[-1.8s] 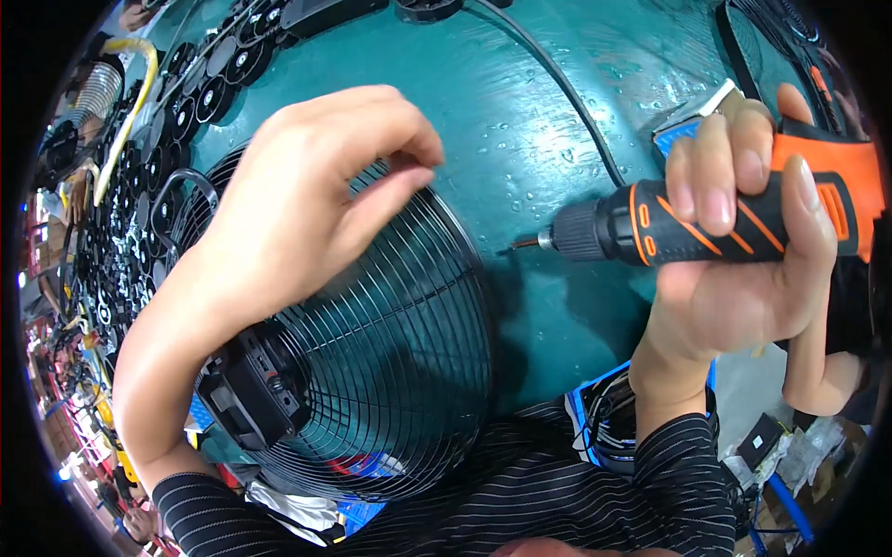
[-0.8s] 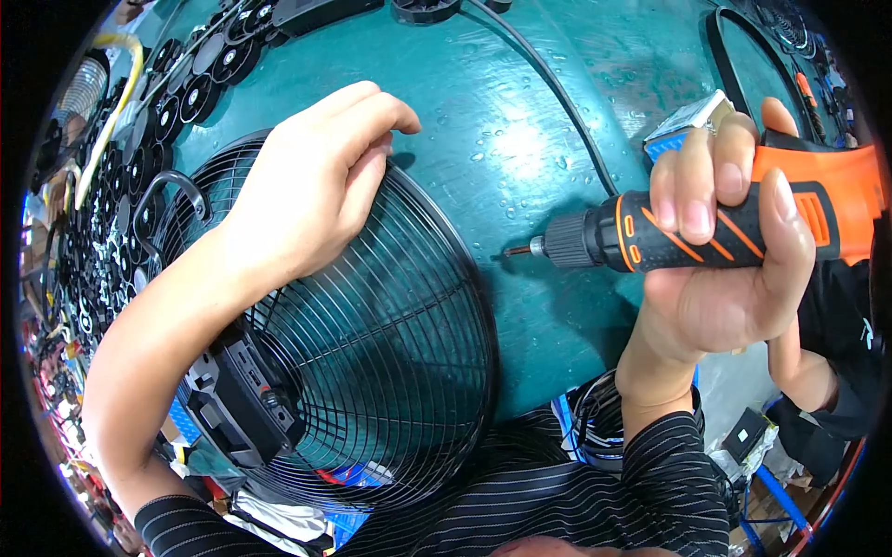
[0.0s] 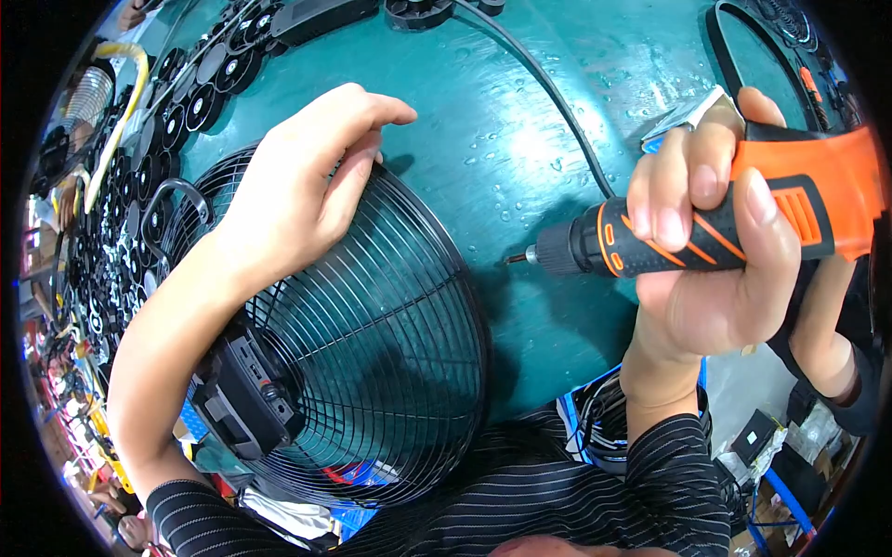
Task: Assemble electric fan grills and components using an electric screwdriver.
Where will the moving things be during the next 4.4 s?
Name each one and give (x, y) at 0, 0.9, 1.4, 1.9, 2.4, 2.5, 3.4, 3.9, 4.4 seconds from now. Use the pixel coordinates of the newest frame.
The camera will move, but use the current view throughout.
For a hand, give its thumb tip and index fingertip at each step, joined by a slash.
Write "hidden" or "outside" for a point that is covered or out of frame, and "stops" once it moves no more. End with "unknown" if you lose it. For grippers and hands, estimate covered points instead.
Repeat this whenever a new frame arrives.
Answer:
orange and black electric screwdriver: (714, 223) (705, 198) (711, 188) (704, 193) (747, 241) (781, 295) (782, 459) (767, 485) (699, 428)
small silver screw: hidden hidden hidden hidden hidden hidden (456, 328) (473, 275) hidden
left hand: (359, 145)/(402, 114) (367, 171)/(407, 136) (376, 159)/(416, 125) (378, 156)/(417, 119) (414, 195)/(452, 135) (433, 238)/(477, 176) (439, 335)/(488, 290) (447, 276)/(467, 242) (467, 265)/(495, 247)
right hand: (767, 188)/(712, 59) (724, 149)/(671, 48) (713, 156)/(681, 52) (711, 158)/(674, 56) (824, 209)/(780, 63) unknown

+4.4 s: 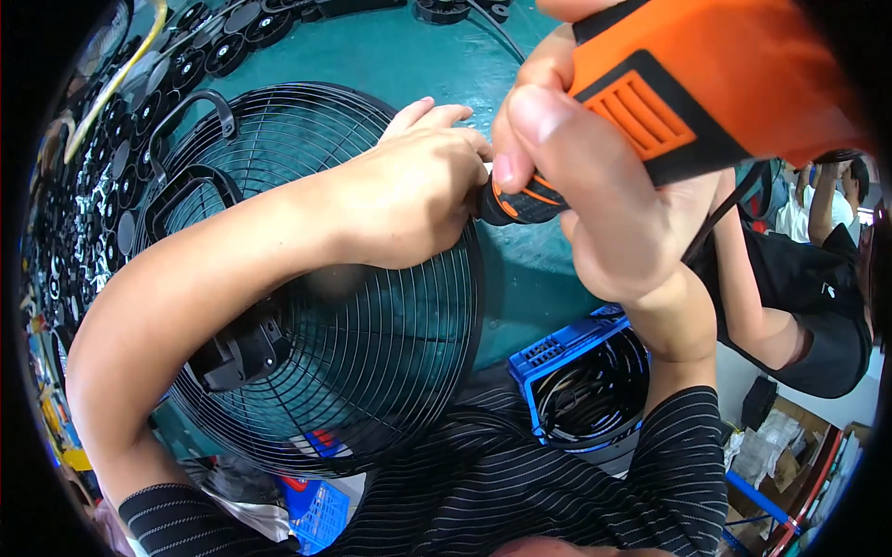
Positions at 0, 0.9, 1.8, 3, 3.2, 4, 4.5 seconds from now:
orange and black electric screwdriver: (669, 109) (643, 106) (666, 128) (597, 250) (603, 252) (611, 215) (613, 209)
black wire fan grill with motor housing: (307, 281) (303, 285) (303, 286) (280, 268) (287, 255) (248, 287) (248, 287)
left hand: (461, 209)/(484, 200) (444, 207)/(464, 202) (457, 203)/(484, 197) (371, 427)/(301, 406) (371, 419)/(306, 396) (294, 407)/(235, 392) (163, 338)/(159, 331)
right hand: (559, 118)/outside (482, 181)/(481, 21) (450, 208)/(434, 91) (628, 219)/(605, 187) (632, 223)/(610, 191) (636, 197)/(612, 171) (630, 182)/(610, 164)

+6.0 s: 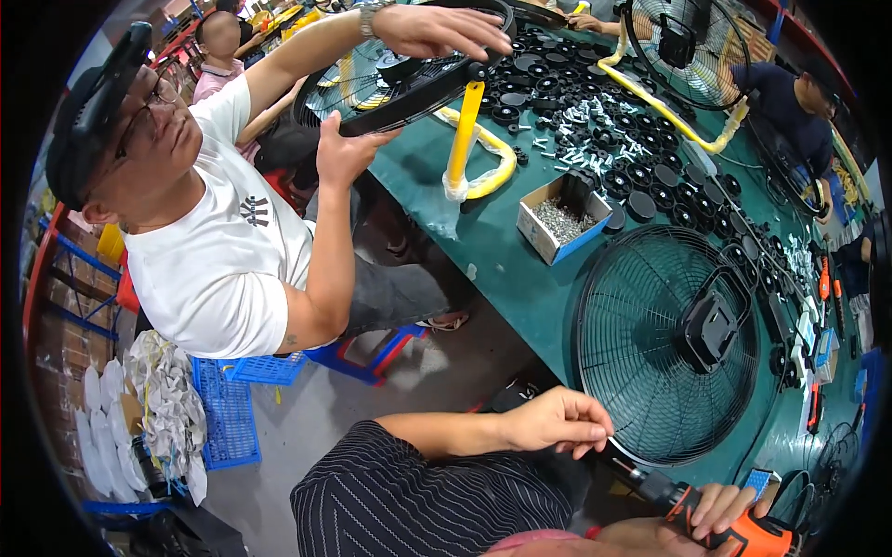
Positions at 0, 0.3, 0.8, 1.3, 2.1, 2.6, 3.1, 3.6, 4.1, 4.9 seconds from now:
orange and black electric screwdriver: (714, 519) (698, 524) (692, 523) (683, 523) (663, 516) outside outside (718, 522) (732, 492) (742, 472)
small silver screw: (615, 444) (603, 457) (605, 454) (604, 452) (608, 458) (624, 479) (638, 498) (683, 463) (684, 452) hidden
left hand: (600, 429)/(608, 432) (598, 446)/(605, 452) (598, 443)/(605, 450) (598, 440)/(606, 449) (598, 448)/(612, 454) (616, 480)/(621, 489) (635, 491)/(638, 500) (639, 477)/(657, 475) (637, 474)/(656, 476) (630, 481)/(650, 482)
right hand: outside/(771, 509) outside/(749, 513) outside/(742, 515) (685, 555)/(727, 516) outside/(711, 526) outside outside (702, 541)/(745, 527) (718, 515)/(761, 481) (722, 488)/(770, 447)

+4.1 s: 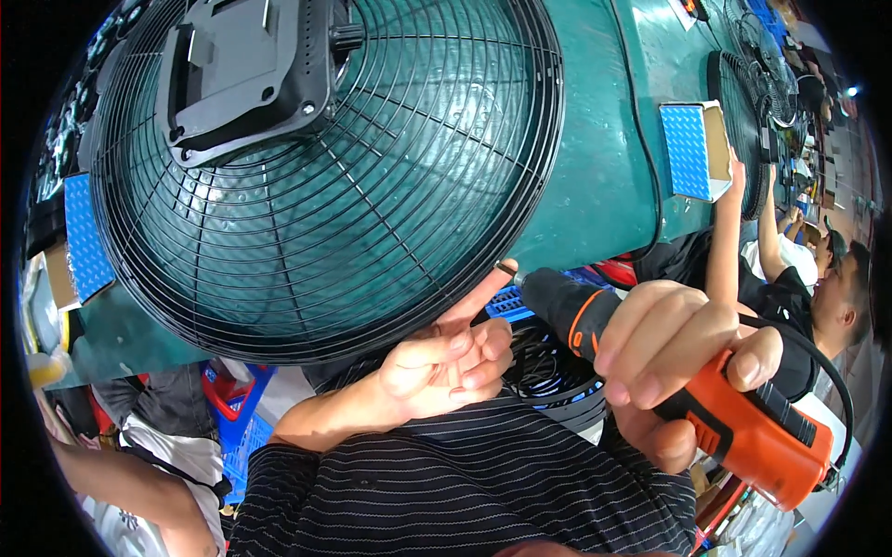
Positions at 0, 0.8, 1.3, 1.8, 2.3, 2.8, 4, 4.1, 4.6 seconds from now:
orange and black electric screwdriver: (683, 383) (688, 389) (704, 372) (684, 393) (690, 401) (750, 272) (686, 207) (685, 199) (696, 188)
black wire fan grill with motor housing: (321, 139) (321, 139) (322, 135) (310, 142) (305, 127) (309, 100) (321, 66) stops
left hand: (461, 336)/(512, 265) (466, 343)/(512, 281) (385, 351)/(339, 281) (383, 352)/(344, 291) (375, 344)/(345, 284) (300, 359)/(266, 289) (77, 292)/(71, 285) (86, 256)/(81, 246) (99, 229)/(101, 221)
right hand: (661, 452)/(765, 359) (637, 431)/(777, 262) (658, 418)/(775, 287) (600, 421)/(758, 307) (551, 404)/(687, 316) (714, 250)/(751, 203) (647, 171)/(700, 145) (640, 167)/(697, 140) (659, 158)/(692, 138)

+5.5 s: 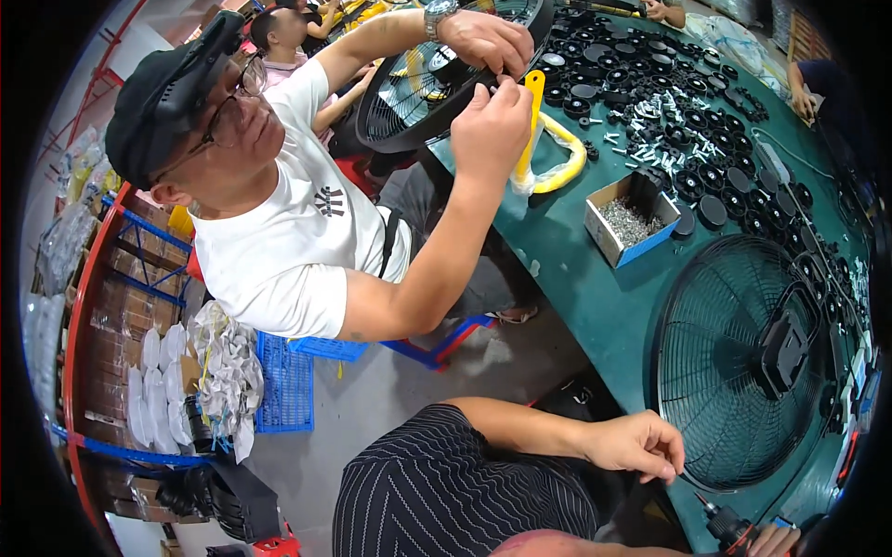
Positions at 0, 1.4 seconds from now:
small silver screw: (684, 480) (659, 489)
left hand: (668, 472)/(674, 471) (652, 473)/(655, 482)

